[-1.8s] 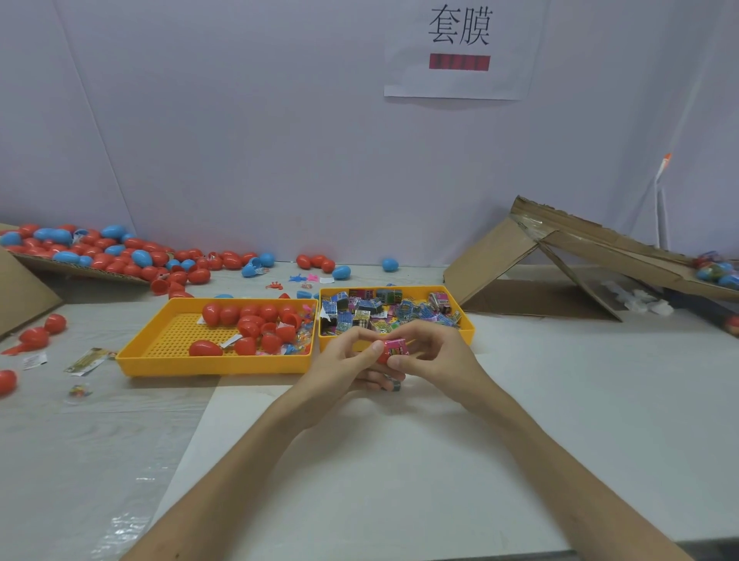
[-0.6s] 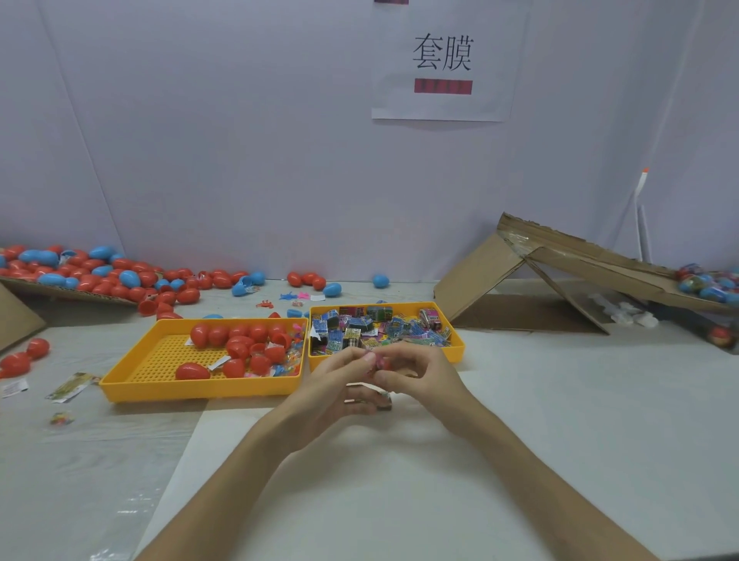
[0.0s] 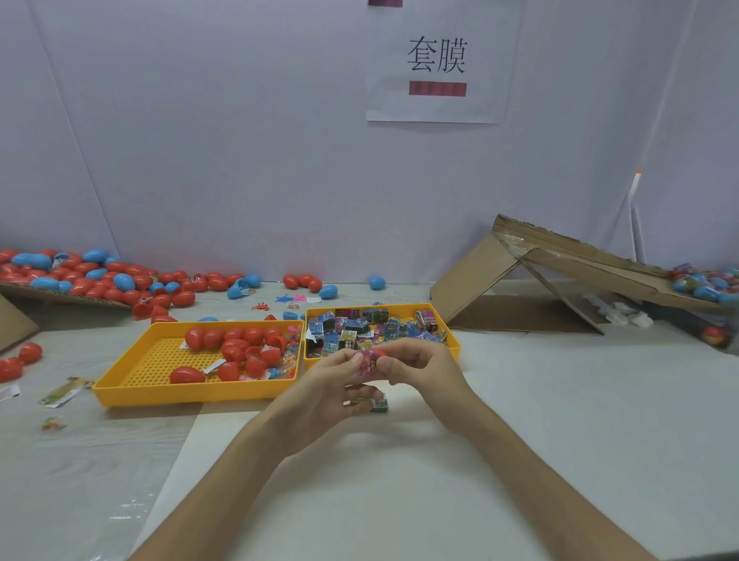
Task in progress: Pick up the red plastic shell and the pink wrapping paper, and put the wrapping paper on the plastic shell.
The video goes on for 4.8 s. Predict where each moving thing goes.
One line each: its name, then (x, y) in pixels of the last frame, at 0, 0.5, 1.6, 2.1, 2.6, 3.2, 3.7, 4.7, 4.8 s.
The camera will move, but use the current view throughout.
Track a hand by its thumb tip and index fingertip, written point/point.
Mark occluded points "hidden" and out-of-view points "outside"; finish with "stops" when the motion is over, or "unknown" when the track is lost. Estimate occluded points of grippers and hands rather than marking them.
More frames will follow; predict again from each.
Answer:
left hand: (368, 356)/(379, 361) (373, 355)/(381, 360) (385, 376)/(378, 365) (385, 377)/(376, 365) (371, 353)/(383, 349) (369, 348)/(387, 354) (369, 351)/(386, 350) (387, 373)/(385, 354) (388, 377)/(385, 356)
right hand: (377, 357)/(370, 346) (384, 349)/(370, 336) (384, 352)/(375, 359) (389, 347)/(377, 358) (375, 354)/(375, 343) (378, 361)/(380, 351) (385, 344)/(380, 349) (387, 346)/(380, 356) (383, 348)/(379, 363)

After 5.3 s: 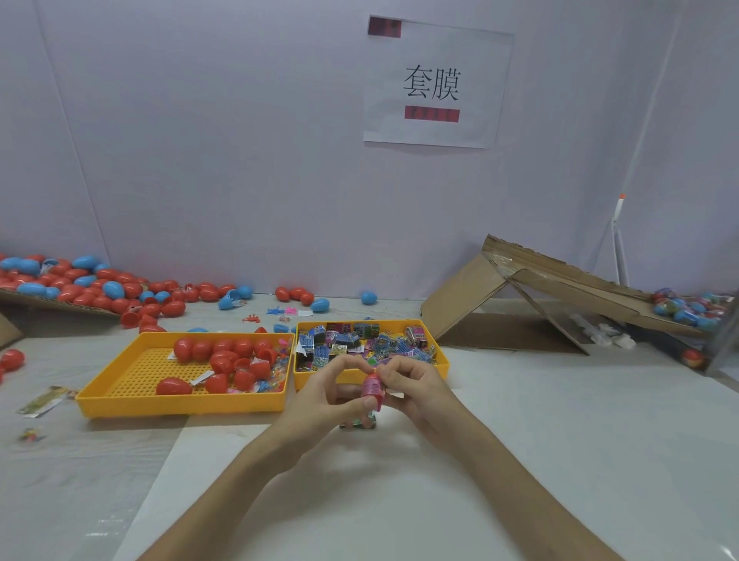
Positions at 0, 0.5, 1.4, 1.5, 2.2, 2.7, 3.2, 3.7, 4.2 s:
red plastic egg shell: (374, 385) (373, 384) (372, 382) (373, 385) (358, 371) (361, 376) (360, 366) (360, 361) (354, 363)
pink wrapping sleeve: (373, 391) (373, 388) (371, 385) (371, 388) (358, 369) (363, 372) (358, 366) (355, 366) (352, 363)
left hand: (381, 400)/(374, 375) (380, 391)/(375, 373) (378, 393)/(372, 363) (378, 396)/(375, 363) (359, 372)/(362, 351) (365, 386)/(366, 355) (360, 381)/(360, 353) (354, 373)/(361, 347) (353, 362)/(366, 352)
right hand: (377, 369)/(380, 385) (371, 363)/(367, 377) (368, 369)/(367, 378) (373, 375)/(372, 377) (362, 349)/(355, 355) (370, 357)/(359, 362) (363, 360)/(358, 354) (376, 349)/(362, 353) (366, 360)/(360, 344)

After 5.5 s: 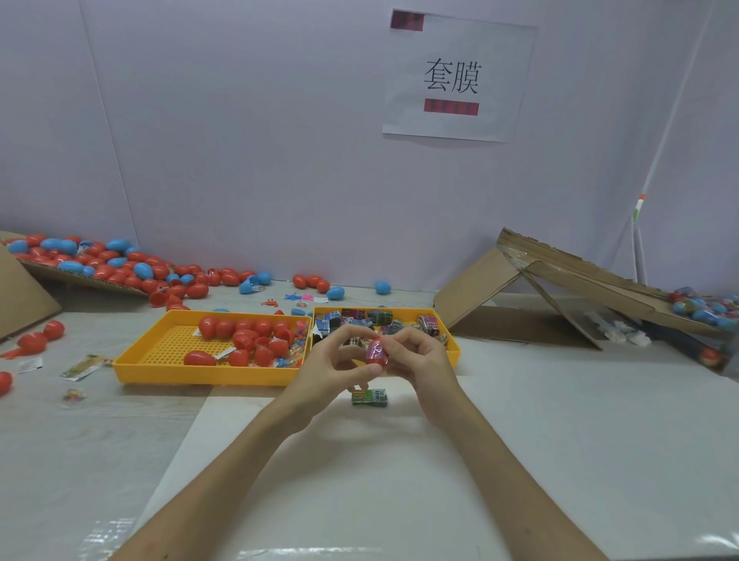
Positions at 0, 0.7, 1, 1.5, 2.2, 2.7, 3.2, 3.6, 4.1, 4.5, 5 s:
red plastic egg shell: (376, 356) (379, 364) (375, 355) (368, 341) (366, 349) (365, 346) (371, 349) (367, 341) stops
pink wrapping sleeve: (376, 353) (377, 358) (374, 350) (368, 339) stops
left hand: (384, 365)/(378, 339) (388, 378)/(384, 344) (384, 365)/(382, 333) (367, 342)/(376, 328) (360, 339)/(373, 325) (359, 335)/(374, 339) (364, 338)/(384, 330) (361, 335)/(372, 324) (365, 340)/(369, 325) (365, 340)/(373, 331) (359, 335)/(372, 331)
right hand: (381, 339)/(382, 350) (380, 343)/(377, 351) (381, 338)/(372, 337) (379, 344)/(378, 330) (381, 343)/(379, 338) (373, 341)/(377, 338) (375, 348)/(377, 342) (383, 335)/(381, 329) (376, 343)/(376, 343) stops

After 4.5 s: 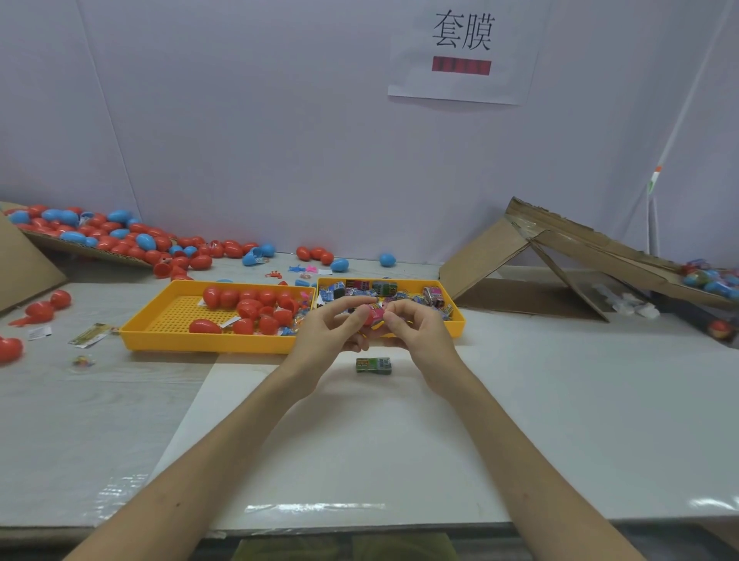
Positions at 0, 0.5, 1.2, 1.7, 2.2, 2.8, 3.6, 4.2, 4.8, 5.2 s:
red plastic egg shell: (373, 315) (369, 314) (365, 314) (363, 320) (361, 318) (367, 316) (366, 310) (391, 280) (689, 264) (689, 264)
pink wrapping sleeve: (375, 315) (373, 313) (371, 313) (368, 320) (362, 317) (371, 315) (375, 310) (399, 282) (693, 265) (693, 265)
red plastic egg shell: hidden hidden hidden hidden hidden hidden hidden (286, 314) (277, 301) (283, 311)
left hand: (369, 308)/(377, 299) (363, 303)/(376, 299) (362, 301)/(372, 319) (359, 303)/(371, 315) (351, 298)/(366, 311) (360, 305)/(360, 314) (344, 292)/(351, 307) (276, 317)/(283, 305) (273, 317)/(281, 297) (268, 316)/(286, 294)
right hand: (384, 313)/(378, 319) (384, 311)/(382, 316) (373, 317)/(381, 307) (372, 321)/(379, 316) (368, 315)/(372, 312) (372, 320)/(381, 314) (374, 316)/(376, 306) (401, 282)/(397, 283) (431, 295)/(419, 288) (371, 347)/(363, 349)

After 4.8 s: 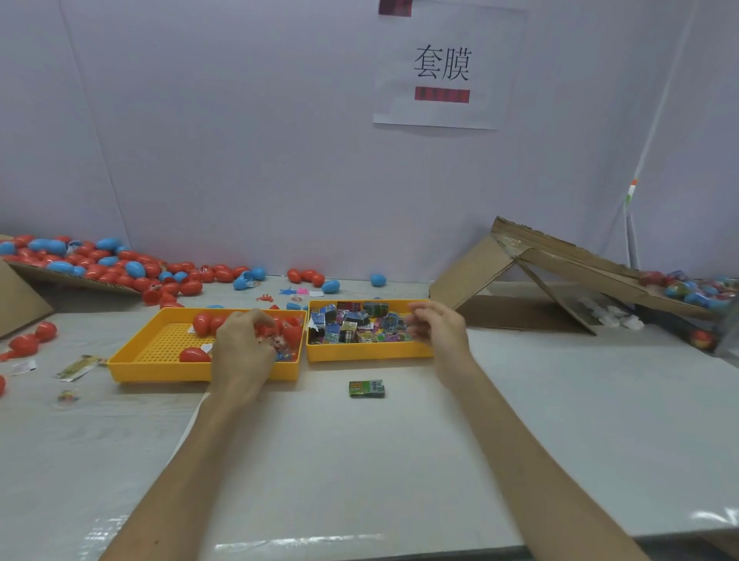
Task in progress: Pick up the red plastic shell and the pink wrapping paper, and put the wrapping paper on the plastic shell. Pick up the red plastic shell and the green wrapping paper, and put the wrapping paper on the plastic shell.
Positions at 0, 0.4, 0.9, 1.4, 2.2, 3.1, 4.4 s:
red plastic egg shell: (258, 325) (258, 325) (258, 325) (254, 321) (292, 297) (329, 379) (327, 360)
green wrapping sleeve: (367, 387) (367, 387) (367, 387) (367, 387) (356, 383) (358, 382) (364, 364)
red plastic egg shell: (268, 330) (274, 340) (215, 342) (147, 345) stops
left hand: (265, 343)/(272, 322) (259, 342)/(277, 319) (213, 326)/(225, 295) (253, 329)/(261, 312) (286, 281)/(295, 284) (359, 381)/(354, 366) (360, 360)/(360, 362)
right hand: (421, 316)/(409, 309) (364, 370)/(355, 372) (365, 365)/(357, 372) (367, 366)/(358, 372) (355, 381)/(358, 374) (362, 380)/(361, 380) (366, 355)/(363, 345)

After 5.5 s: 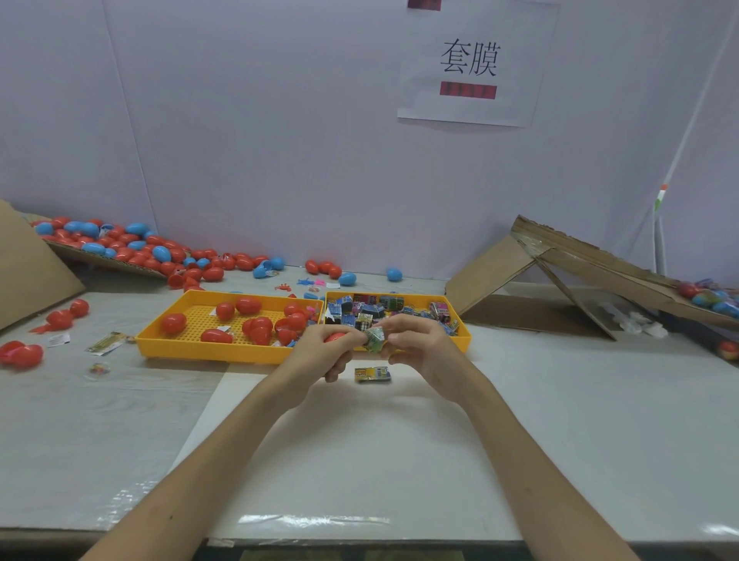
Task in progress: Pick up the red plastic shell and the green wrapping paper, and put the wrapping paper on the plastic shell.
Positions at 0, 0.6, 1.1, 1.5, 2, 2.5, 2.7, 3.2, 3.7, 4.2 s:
red plastic egg shell: (337, 340) (350, 363) (341, 352) (338, 332) (340, 313) (354, 323) (360, 329) (361, 340) stops
green wrapping sleeve: (374, 339) (385, 340) (386, 337) (376, 327) (371, 318) (371, 321) (375, 326) (382, 335) (372, 336) (372, 335)
left hand: (366, 335)/(368, 347) (381, 343)/(363, 367) (368, 325)/(378, 342) (343, 306)/(370, 320) (337, 300)/(344, 303) (354, 314)/(361, 306) (361, 322)/(371, 312) (363, 326)/(369, 326) (364, 325)/(370, 327) (362, 318)/(370, 321)
right hand: (385, 337)/(372, 330) (387, 331)/(384, 333) (391, 327)/(389, 328) (385, 326)/(387, 329) (392, 328)/(378, 308) (389, 329)/(374, 313) (382, 334)/(378, 318) (368, 347)/(369, 321) (371, 333)/(374, 328) (368, 341)/(369, 323)

